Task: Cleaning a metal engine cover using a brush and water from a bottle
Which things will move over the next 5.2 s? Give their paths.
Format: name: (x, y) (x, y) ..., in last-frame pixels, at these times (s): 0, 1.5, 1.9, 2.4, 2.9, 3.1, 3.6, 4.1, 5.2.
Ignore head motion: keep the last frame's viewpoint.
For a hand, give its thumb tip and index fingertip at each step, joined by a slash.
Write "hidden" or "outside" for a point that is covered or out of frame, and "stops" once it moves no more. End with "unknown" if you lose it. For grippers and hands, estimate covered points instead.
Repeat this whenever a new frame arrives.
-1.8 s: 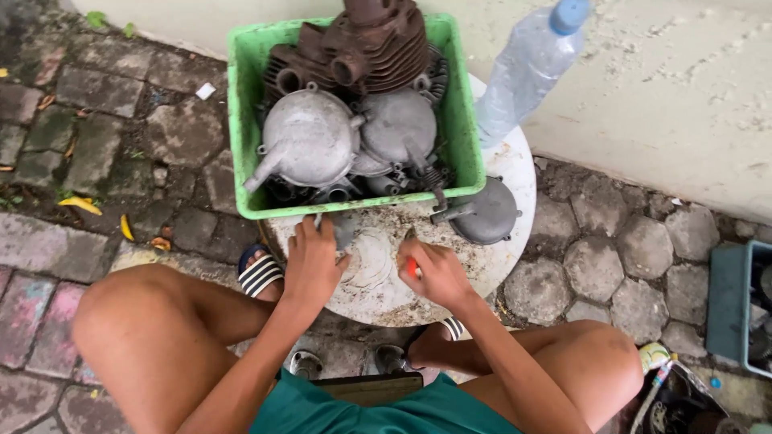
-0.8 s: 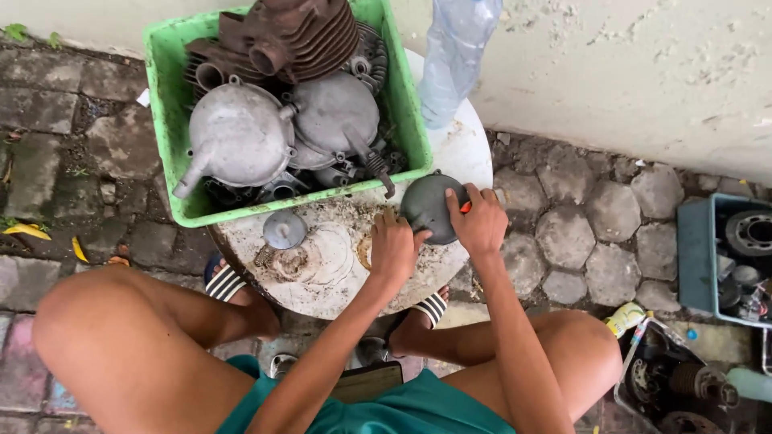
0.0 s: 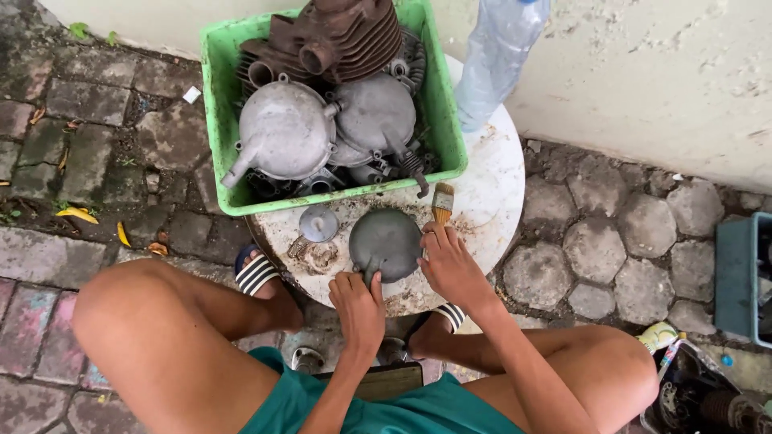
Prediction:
paintbrush with orange-tipped handle: (442, 217) (434, 251) stops
clear plastic bottle with blue cap: (497, 54) (498, 75) (519, 139) (534, 202) (525, 184) (524, 179) (517, 183) (510, 189) (519, 219)
left hand: (376, 276)/(366, 284) (539, 86)/(507, 15) (565, 187)/(513, 85) (392, 249)/(396, 231) (370, 249)/(364, 233) (364, 251)/(355, 231) (361, 255)/(352, 232) (362, 263)/(352, 245) (449, 291)/(429, 212)
right hand: (420, 262)/(424, 249) (535, 86)/(514, 95) (590, 105)/(535, 101) (548, 189)/(546, 184) (479, 188)/(519, 177) (467, 195)/(513, 181) (449, 201)/(497, 180) (446, 223)/(485, 197) (554, 208)/(532, 203)

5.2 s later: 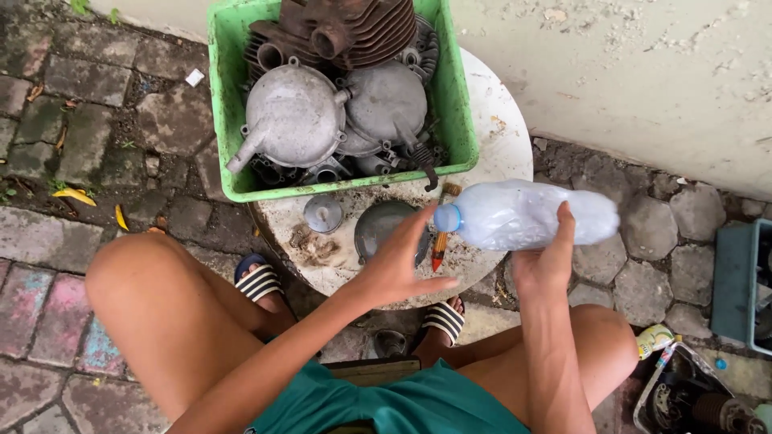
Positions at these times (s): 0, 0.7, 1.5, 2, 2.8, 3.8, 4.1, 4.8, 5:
paintbrush with orange-tipped handle: (443, 231) (443, 231) (443, 231) (465, 207) (417, 251) (430, 275) (438, 241) (410, 266) (427, 244)
clear plastic bottle with blue cap: (527, 216) (562, 150) (529, 144) stops
left hand: (458, 286)/(439, 205) (596, 196)/(569, 100) (539, 209)/(497, 109) (386, 261)/(375, 239) (381, 277)/(366, 291) (377, 292)/(346, 266) (383, 268)/(362, 244) (383, 275)/(364, 247) (383, 278)/(360, 255)
right hand: (566, 205)/(543, 200) (584, 176)/(565, 164) (449, 224)/(446, 211) (471, 210)/(464, 204) (404, 243)/(405, 239) (408, 271)/(411, 251) (416, 236)/(412, 226) (389, 257)/(383, 240) (416, 234)/(416, 220)

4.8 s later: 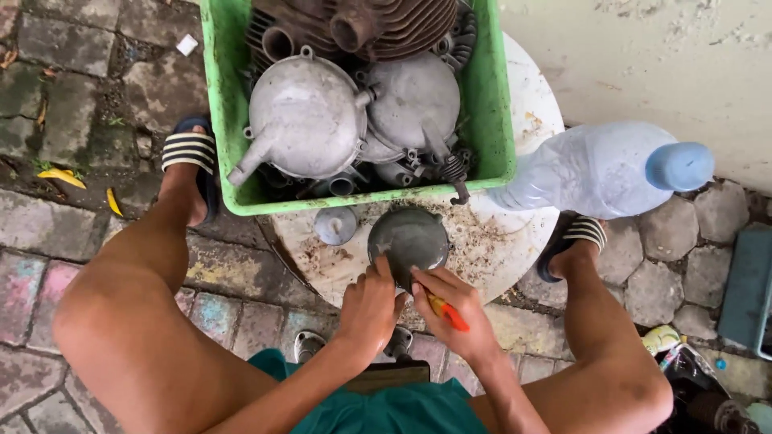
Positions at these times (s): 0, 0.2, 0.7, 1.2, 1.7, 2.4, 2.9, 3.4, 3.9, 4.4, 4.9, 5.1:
paintbrush with orange-tipped handle: (439, 304) (457, 277) (449, 328) (452, 320) (452, 328) (451, 332) (443, 325) (455, 317) (467, 312) (468, 285) (440, 270) (432, 267)
left hand: (402, 296)/(382, 264) (401, 298)/(376, 270) (389, 300)/(379, 296) (382, 307)/(378, 296) (390, 307)/(377, 296) (387, 305)/(379, 298) (387, 307)/(379, 300) (389, 306)/(379, 300) (391, 305)/(381, 303) (389, 306)/(380, 305) (382, 311)/(372, 302) (369, 308)/(368, 303)
right hand: (414, 291)/(408, 271) (444, 263)/(445, 246) (430, 301)/(426, 289) (432, 295)/(424, 289) (437, 288)/(440, 257) (439, 307)/(432, 317) (421, 305)/(422, 314) (450, 306)/(450, 289) (460, 297)/(456, 284) (447, 271)/(439, 286) (430, 258)/(423, 248) (414, 271)/(406, 274)

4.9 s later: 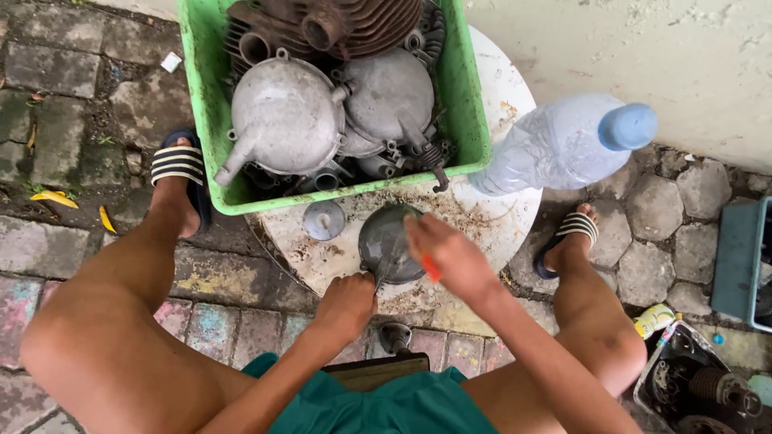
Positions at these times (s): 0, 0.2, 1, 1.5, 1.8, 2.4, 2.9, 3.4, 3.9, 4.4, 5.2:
paintbrush with orange-tipped handle: (423, 253) (416, 251) (421, 271) (412, 292) (412, 282) (399, 309) (430, 285) (438, 276) (451, 280) (437, 321) (406, 324)
left hand: (374, 302)/(364, 296) (361, 300)/(361, 296) (352, 308)/(354, 304) (360, 307)/(349, 304) (356, 303)/(348, 306) (366, 303)/(354, 303) (364, 298)/(354, 299) (337, 303)/(354, 300) (337, 304)/(354, 297) (353, 300)/(354, 293) (345, 305)/(356, 296)
right hand: (412, 241)/(404, 233) (398, 255)/(390, 260) (398, 269)/(391, 263) (400, 272)/(395, 271) (393, 270)/(390, 266) (387, 294)/(381, 297) (404, 282)/(406, 281) (423, 265)/(416, 255) (435, 260)/(431, 243) (421, 294)/(415, 279) (396, 307)/(389, 292)

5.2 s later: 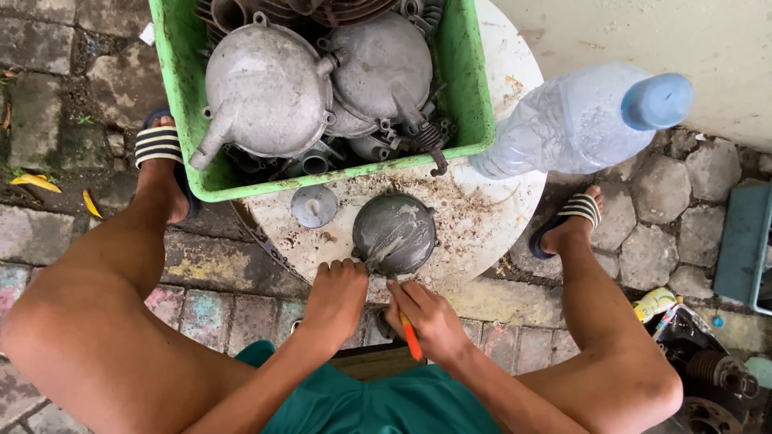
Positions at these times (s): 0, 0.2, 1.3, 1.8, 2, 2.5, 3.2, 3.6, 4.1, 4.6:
paintbrush with orange-tipped handle: (404, 318) (417, 307) (456, 292) (471, 276) (456, 261) (419, 245) (413, 252) (424, 275) (403, 302) (392, 311)
left hand: (340, 295)/(352, 286) (338, 299)/(352, 283) (363, 290)/(351, 283) stops
right hand: (393, 300)/(386, 285) (398, 293)/(394, 288) (445, 278)/(433, 274) (462, 260)/(451, 249) (445, 249)/(435, 246) (389, 249)/(383, 244) (408, 235)/(401, 237) (407, 247)/(404, 248) (400, 270)/(395, 266) (383, 289)/(385, 291)

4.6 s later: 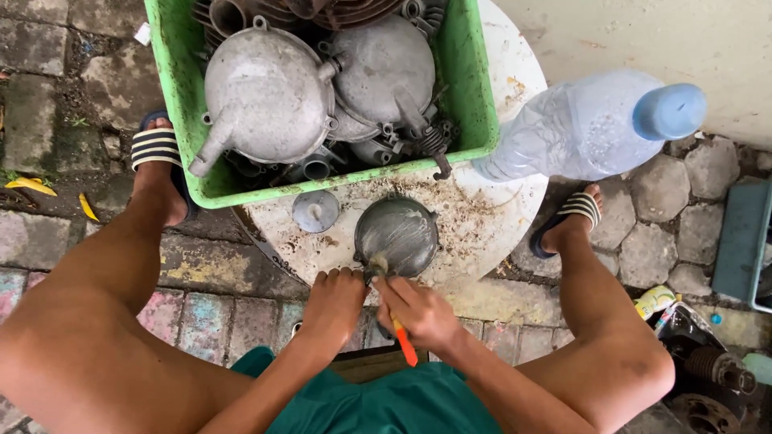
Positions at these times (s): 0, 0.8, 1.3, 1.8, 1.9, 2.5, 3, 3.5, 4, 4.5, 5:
paintbrush with orange-tipped handle: (394, 317) (427, 221) (396, 229) (371, 246) (366, 256) (406, 221) (430, 220) (457, 219) (471, 231) (469, 254) (468, 246)
left hand: (366, 297)/(352, 291) (358, 295)/(353, 290) (347, 307)/(355, 293) (350, 305)/(355, 289) (349, 304)/(356, 291) (353, 298)/(353, 294) (344, 311)/(351, 294) stops
right hand: (385, 295)/(387, 297) (416, 211)/(409, 202) (384, 219)/(373, 217) (353, 244)/(350, 233) (346, 254)/(351, 251) (389, 213)/(381, 215) (421, 203)/(412, 225) (447, 205)/(438, 198) (464, 220)/(453, 214) (459, 242)/(444, 238) (456, 235)/(445, 243)

